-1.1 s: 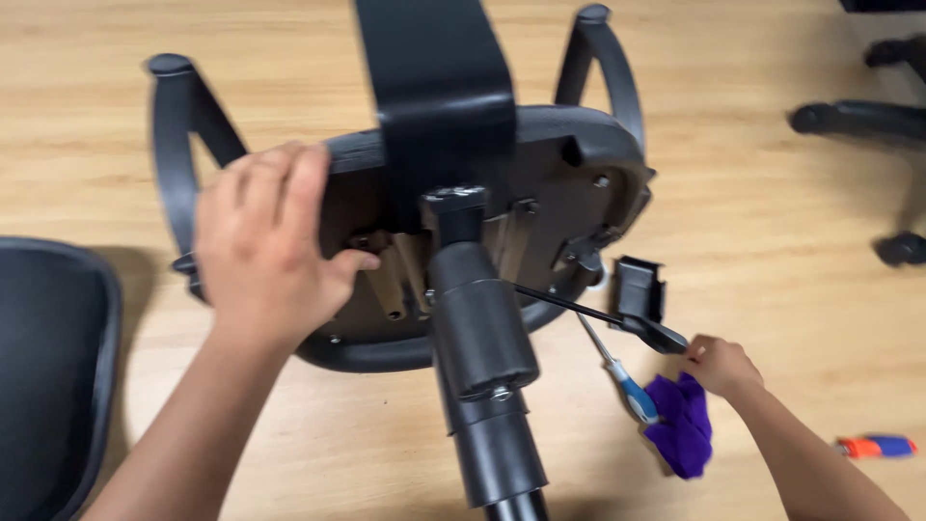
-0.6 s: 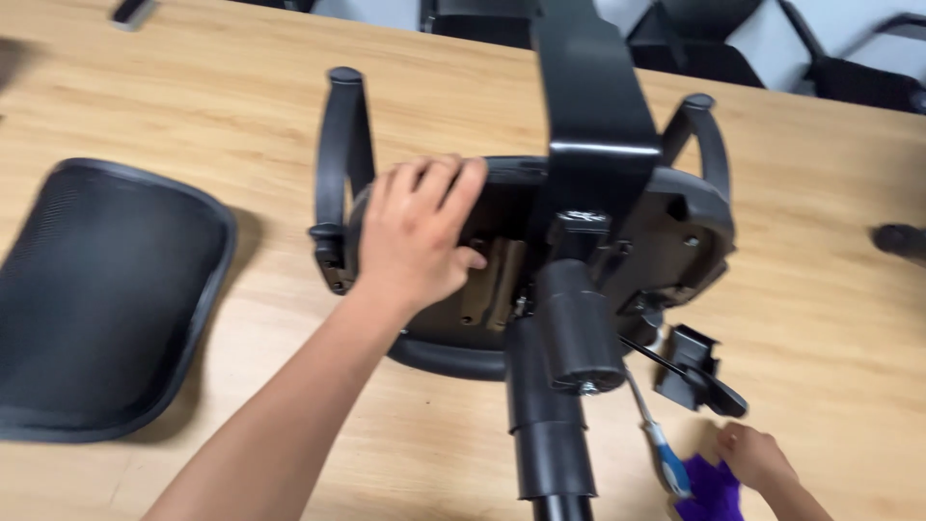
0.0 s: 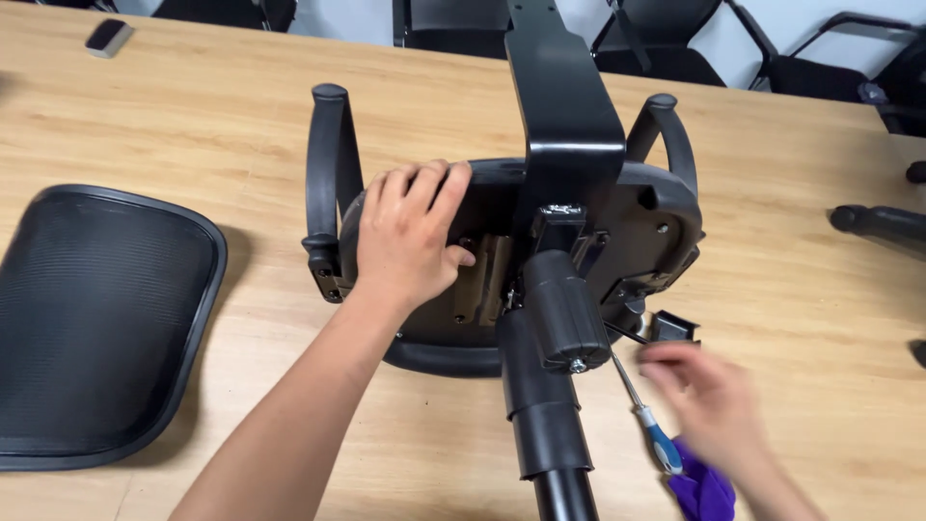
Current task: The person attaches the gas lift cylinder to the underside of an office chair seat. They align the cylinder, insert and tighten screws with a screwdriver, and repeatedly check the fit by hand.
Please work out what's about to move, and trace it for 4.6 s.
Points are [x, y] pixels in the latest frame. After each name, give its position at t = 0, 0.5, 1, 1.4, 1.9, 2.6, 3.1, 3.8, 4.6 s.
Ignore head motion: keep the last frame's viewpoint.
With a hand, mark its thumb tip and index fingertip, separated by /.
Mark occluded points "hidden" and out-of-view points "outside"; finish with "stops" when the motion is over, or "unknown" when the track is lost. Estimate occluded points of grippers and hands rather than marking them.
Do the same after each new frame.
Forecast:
black office chair seat with armrests and gas lift: [514, 265] [510, 262] [509, 265] [500, 264] [468, 270] [474, 269] [490, 268] stops
left hand: [464, 257]/[466, 166] [456, 255]/[458, 166] [447, 240]/[457, 169] [437, 234]/[450, 169] [447, 255]/[435, 168] [441, 234]/[436, 167] [438, 227]/[438, 169] [440, 228]/[438, 167] [431, 240]/[440, 172]
right hand: [650, 372]/[649, 355] [558, 345]/[555, 324] [459, 274]/[459, 273] [468, 258]/[475, 264] [460, 252]/[464, 249] [471, 255]/[477, 254] [467, 257]/[474, 257] [467, 257]/[474, 259] [470, 252]/[478, 251]

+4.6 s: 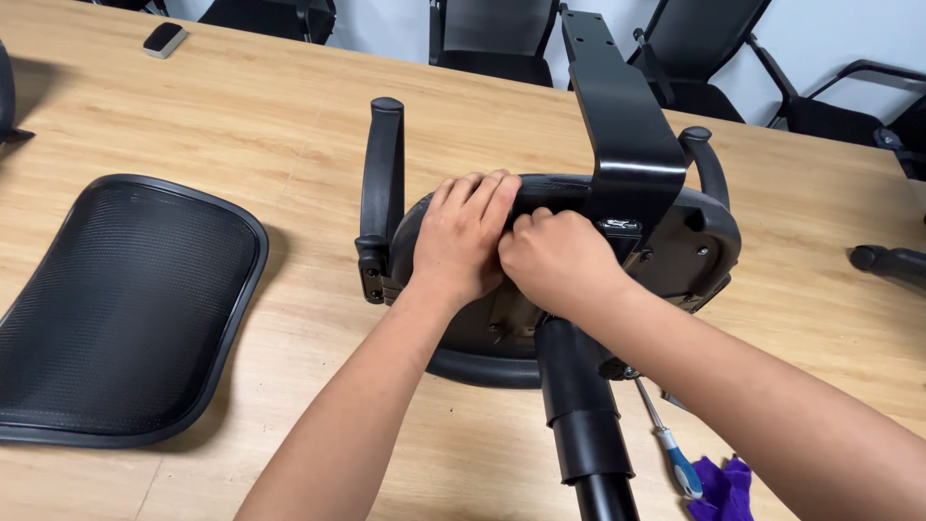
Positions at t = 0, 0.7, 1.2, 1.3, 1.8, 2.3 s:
black office chair seat with armrests and gas lift: [558, 275] [558, 263] [568, 257] [573, 259] stops
left hand: [493, 242]/[514, 177] [509, 259]/[508, 176] [515, 258]/[517, 177] stops
right hand: [531, 256]/[539, 256] [764, 419]/[762, 397] [669, 481]/[673, 469] [667, 475]/[668, 462] [643, 463]/[633, 440] [636, 447]/[627, 424]

